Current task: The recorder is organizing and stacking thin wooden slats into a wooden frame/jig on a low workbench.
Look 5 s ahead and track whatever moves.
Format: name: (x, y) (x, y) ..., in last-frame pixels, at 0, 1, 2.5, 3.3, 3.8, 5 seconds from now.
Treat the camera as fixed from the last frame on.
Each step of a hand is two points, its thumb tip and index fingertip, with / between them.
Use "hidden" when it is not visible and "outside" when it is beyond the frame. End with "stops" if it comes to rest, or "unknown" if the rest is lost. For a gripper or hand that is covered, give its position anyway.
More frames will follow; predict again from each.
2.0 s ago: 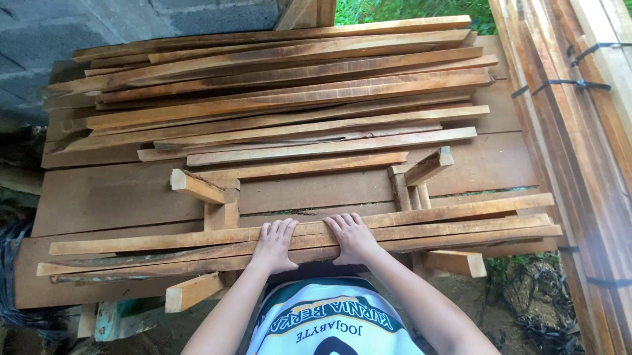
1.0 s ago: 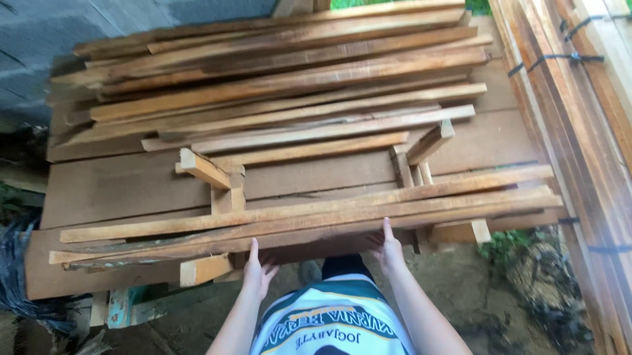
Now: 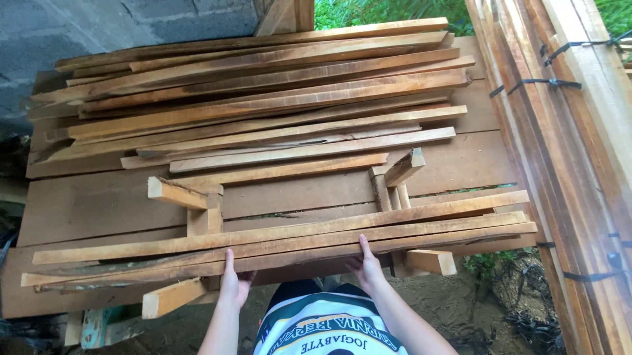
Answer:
bundle of long wooden slats: (291, 244) (286, 222) (288, 209) (294, 211) (292, 199) (346, 196)
left hand: (227, 252)/(241, 254) (229, 230)/(241, 233) (282, 237)/(281, 194) (284, 236)/(282, 190) (403, 210)/(399, 194) (452, 207)/(439, 162)
right hand: (363, 239)/(355, 246) (363, 214)/(361, 223) (322, 230)/(318, 188) (320, 228)/(319, 186) (431, 199)/(432, 176) (485, 174)/(483, 170)

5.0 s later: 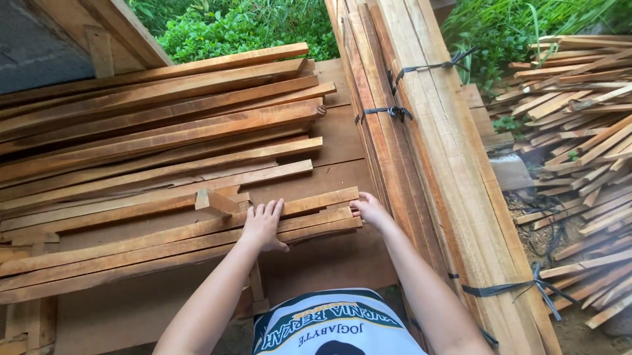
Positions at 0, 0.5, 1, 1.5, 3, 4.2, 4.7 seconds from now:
bundle of long wooden slats: (163, 249) (164, 247) (163, 243) (163, 247) (150, 245) (163, 233) (169, 236)
left hand: (288, 251)/(280, 199) (273, 251)/(273, 200) (271, 251)/(272, 199) (275, 251)/(272, 199) (270, 248)/(269, 198) (328, 196)/(319, 199) (305, 242)/(294, 188)
right hand: (352, 202)/(361, 195) (334, 210)/(344, 196) (361, 213)/(364, 203) (332, 221)/(333, 212) (311, 181)/(312, 198) (334, 194)/(340, 194) (358, 214)/(371, 201)

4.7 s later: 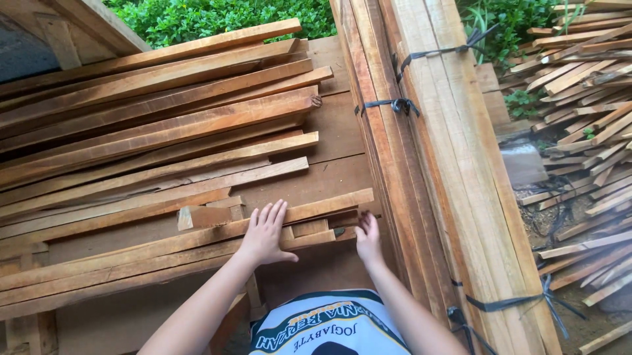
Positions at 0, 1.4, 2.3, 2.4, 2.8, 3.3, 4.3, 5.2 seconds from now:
left hand: (297, 262)/(285, 203) (270, 263)/(266, 213) (268, 262)/(266, 212) (268, 263)/(266, 213) (269, 263)/(266, 213) (269, 260)/(264, 210) (272, 229)/(268, 216) (274, 228)/(271, 214)
right hand: (355, 227)/(369, 211) (337, 212)/(344, 209) (342, 211)/(340, 210) (344, 211)/(342, 211) (353, 213)/(356, 194) (352, 210)/(350, 194) (353, 190)/(332, 193) (344, 194)/(330, 195)

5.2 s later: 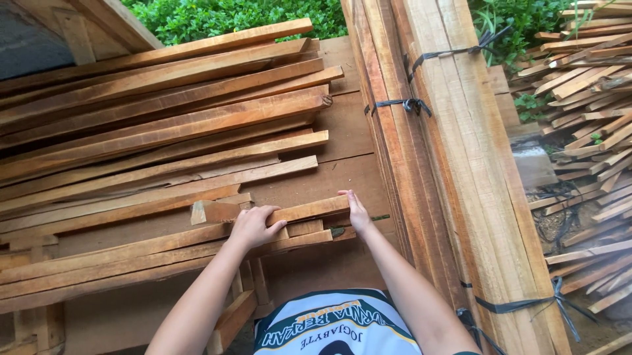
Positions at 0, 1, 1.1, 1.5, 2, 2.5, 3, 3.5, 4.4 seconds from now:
left hand: (281, 223)/(278, 210) (270, 257)/(265, 231) (269, 258)/(265, 230) (272, 248)/(267, 228) (280, 259)/(264, 209) stops
right hand: (351, 191)/(337, 192) (311, 222)/(321, 222) (311, 222)/(322, 222) (314, 223)/(324, 216) (326, 226)/(342, 217) (348, 217)/(360, 211) (355, 178)/(333, 186) (357, 228)/(355, 228) (342, 229)/(345, 228)

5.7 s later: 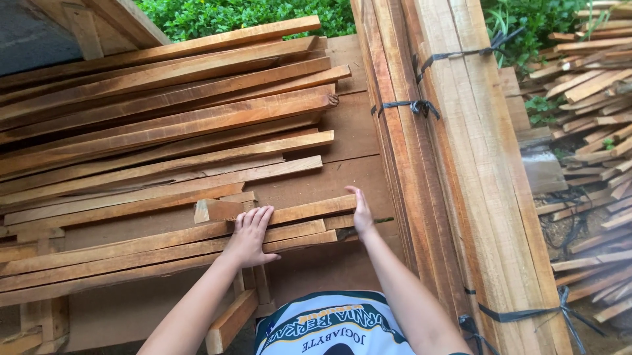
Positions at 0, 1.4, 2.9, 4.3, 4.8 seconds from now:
right hand: (358, 190)/(344, 187) (341, 241)/(340, 214) (362, 193)/(358, 199) (354, 185)/(339, 183) (357, 182)/(351, 181)

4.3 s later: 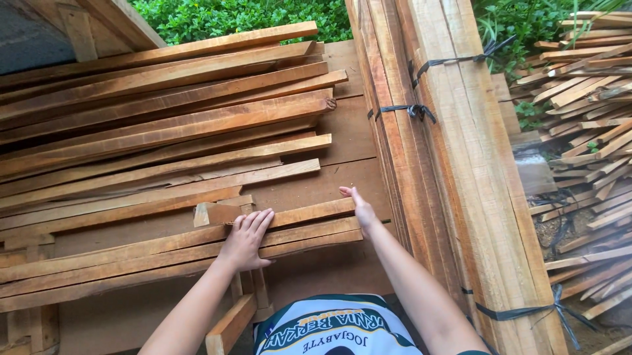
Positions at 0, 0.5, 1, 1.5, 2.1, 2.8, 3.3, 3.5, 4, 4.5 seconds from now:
bundle of long wooden slats: (158, 257) (160, 261) (112, 272) (118, 273) (114, 274) (114, 275) (102, 274) (104, 278) (99, 279) (105, 276)
left hand: (269, 264)/(272, 212) (270, 264)/(272, 212) (207, 276)/(197, 243) (146, 290)/(129, 251) (110, 294)/(105, 253) (111, 298)/(113, 255) (77, 295)/(118, 293) (74, 279)/(108, 279) (71, 282)/(110, 278) (72, 279)/(114, 278)
right hand: (354, 189)/(339, 187) (357, 186)/(350, 185) (230, 268)/(233, 249) (213, 283)/(213, 240) (132, 308)/(127, 249) (140, 297)/(135, 250) (116, 284)/(142, 246) (106, 292)/(142, 250) (105, 289)/(139, 256) (109, 284)/(141, 248)

